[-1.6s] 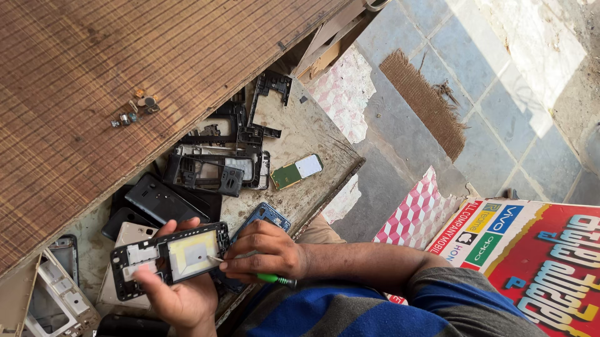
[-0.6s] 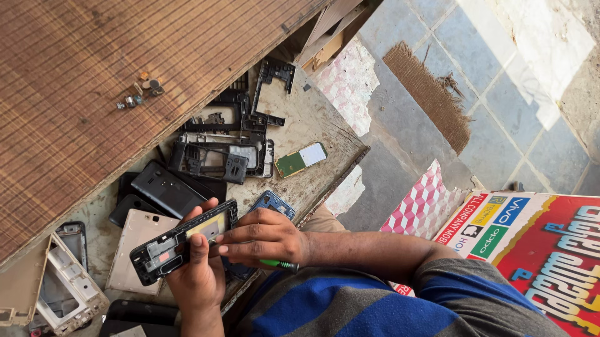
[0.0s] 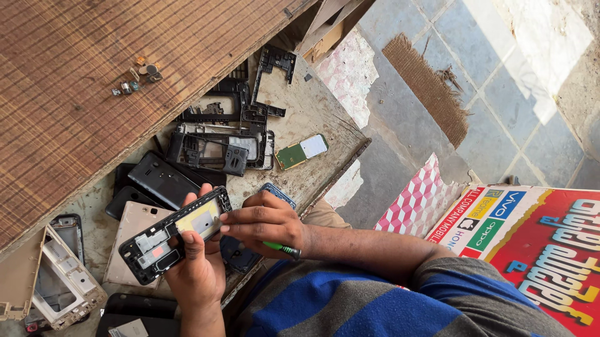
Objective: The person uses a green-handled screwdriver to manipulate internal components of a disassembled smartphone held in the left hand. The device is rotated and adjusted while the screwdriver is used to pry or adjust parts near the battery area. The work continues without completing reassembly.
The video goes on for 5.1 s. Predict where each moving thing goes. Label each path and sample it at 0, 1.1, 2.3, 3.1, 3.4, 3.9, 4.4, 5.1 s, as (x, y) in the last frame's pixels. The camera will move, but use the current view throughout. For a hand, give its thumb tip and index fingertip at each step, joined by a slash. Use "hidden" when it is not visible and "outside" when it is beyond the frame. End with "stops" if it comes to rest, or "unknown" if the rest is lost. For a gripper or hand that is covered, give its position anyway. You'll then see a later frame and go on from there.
disassembled black smartphone: (176, 235) (176, 235) (186, 246) (184, 242) (186, 245) (196, 248) (189, 249) (188, 244)
left hand: (189, 234)/(190, 199) (192, 232)/(187, 198) (186, 247)/(197, 204) (171, 257)/(195, 201) (178, 256)/(194, 204) (194, 266)/(201, 208) (180, 263)/(197, 207) (182, 258)/(196, 203)
right hand: (238, 234)/(225, 227) (235, 239)/(228, 228) (237, 250)/(232, 244) (255, 238)/(250, 229) (248, 243)/(245, 238) (244, 242)/(242, 237) (244, 251)/(239, 244) (252, 244)/(248, 238)

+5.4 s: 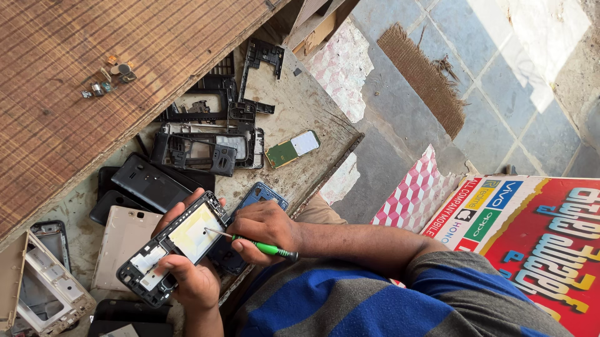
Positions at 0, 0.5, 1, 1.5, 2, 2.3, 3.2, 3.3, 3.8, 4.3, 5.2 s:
left hand: (162, 261)/(181, 203) (161, 261)/(181, 203) (162, 259)/(181, 203) (161, 261)/(181, 203) (160, 259)/(180, 203) (158, 261)/(182, 204) (162, 254)/(172, 204) (169, 253)/(172, 206) (165, 245)/(174, 206) (158, 248)/(173, 207) (149, 257)/(172, 212)

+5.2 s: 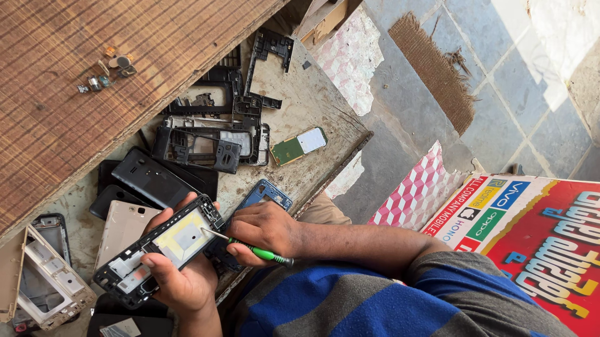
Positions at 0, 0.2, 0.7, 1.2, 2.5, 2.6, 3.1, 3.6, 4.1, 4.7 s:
left hand: (145, 255)/(169, 209) (143, 258)/(169, 211) (147, 264)/(172, 212) (148, 266)/(170, 213) (148, 260)/(176, 223) (147, 260)/(175, 224) (145, 256)/(177, 220) (145, 251)/(178, 219) (144, 251)/(182, 221) (133, 253)/(181, 223)

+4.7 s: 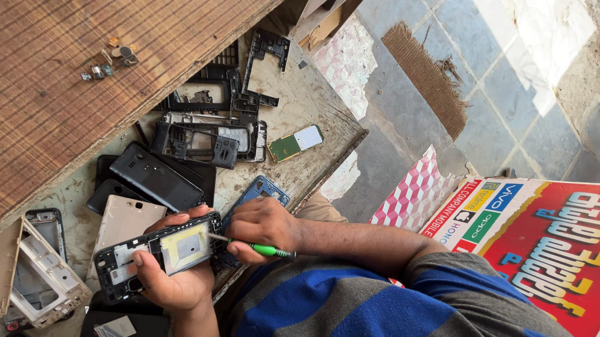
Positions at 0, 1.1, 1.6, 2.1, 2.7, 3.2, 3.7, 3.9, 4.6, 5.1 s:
green-handled screwdriver: (248, 245) (248, 245) (242, 256) (248, 245) (246, 251) (247, 249) (249, 244) (246, 250) stops
right hand: (232, 245)/(237, 240) (228, 245)/(235, 240) (230, 261)/(233, 248) (229, 243)/(234, 238) (230, 253)/(234, 245) (228, 246)/(236, 240) (227, 242)/(237, 238) (228, 249)/(232, 242) stops

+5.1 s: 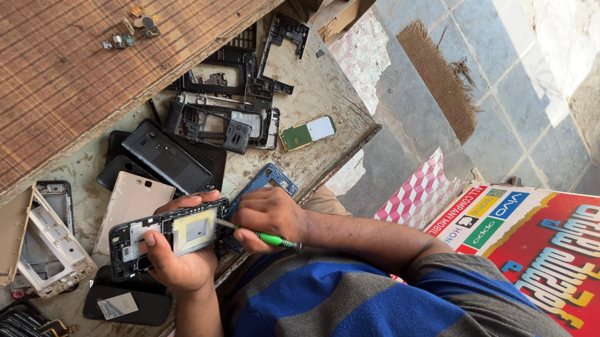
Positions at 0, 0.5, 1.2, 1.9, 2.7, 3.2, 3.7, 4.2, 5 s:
disassembled black smartphone: (170, 238) (175, 222) (147, 231) (145, 227) (140, 225) (140, 225) (138, 226) (145, 221) (162, 216)
green-handled screwdriver: (256, 235) (263, 227) (245, 228) (236, 249) (232, 233) (225, 249) (227, 233) (241, 206) (263, 180)
left hand: (147, 233)/(194, 206) (166, 224)/(199, 178) (108, 251)/(180, 210) (102, 245)/(174, 207) (103, 239)/(169, 205) (100, 241)/(169, 207) (96, 242)/(167, 208) (114, 226)/(173, 199) (139, 215)/(189, 196)
right hand: (235, 232)/(238, 224) (236, 224)/(242, 219) (225, 226)/(219, 212) (218, 247)/(200, 245) (212, 241)/(210, 232) (204, 249)/(194, 247) (203, 225)/(193, 226) (237, 222)/(231, 204) (267, 187)/(251, 178)

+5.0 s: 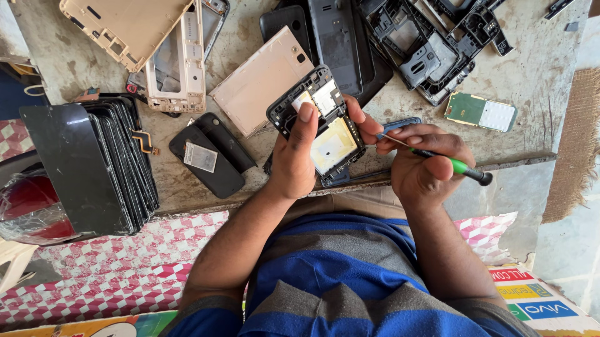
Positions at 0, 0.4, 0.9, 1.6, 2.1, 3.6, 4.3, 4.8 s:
disassembled black smartphone: (317, 123) (314, 123) (311, 125) (310, 123) (311, 125) (328, 117) (361, 133) (374, 142)
green-handled screwdriver: (437, 159) (435, 164) (418, 175) (458, 164) (414, 181) (420, 159) (431, 163) (430, 165)
left hand: (303, 106)/(353, 119) (297, 101)/(353, 116) (296, 98)/(351, 119) (290, 99)/(349, 113) (287, 105)/(352, 105) (310, 131)/(341, 75) (355, 150)/(373, 87) (373, 158)/(387, 86)
right hand: (443, 174)/(416, 144) (434, 177)/(417, 146) (397, 177)/(402, 153) (504, 170)/(436, 137) (390, 168)/(403, 168) (391, 166)/(415, 153) (401, 167)/(429, 160) (401, 165)/(429, 157)

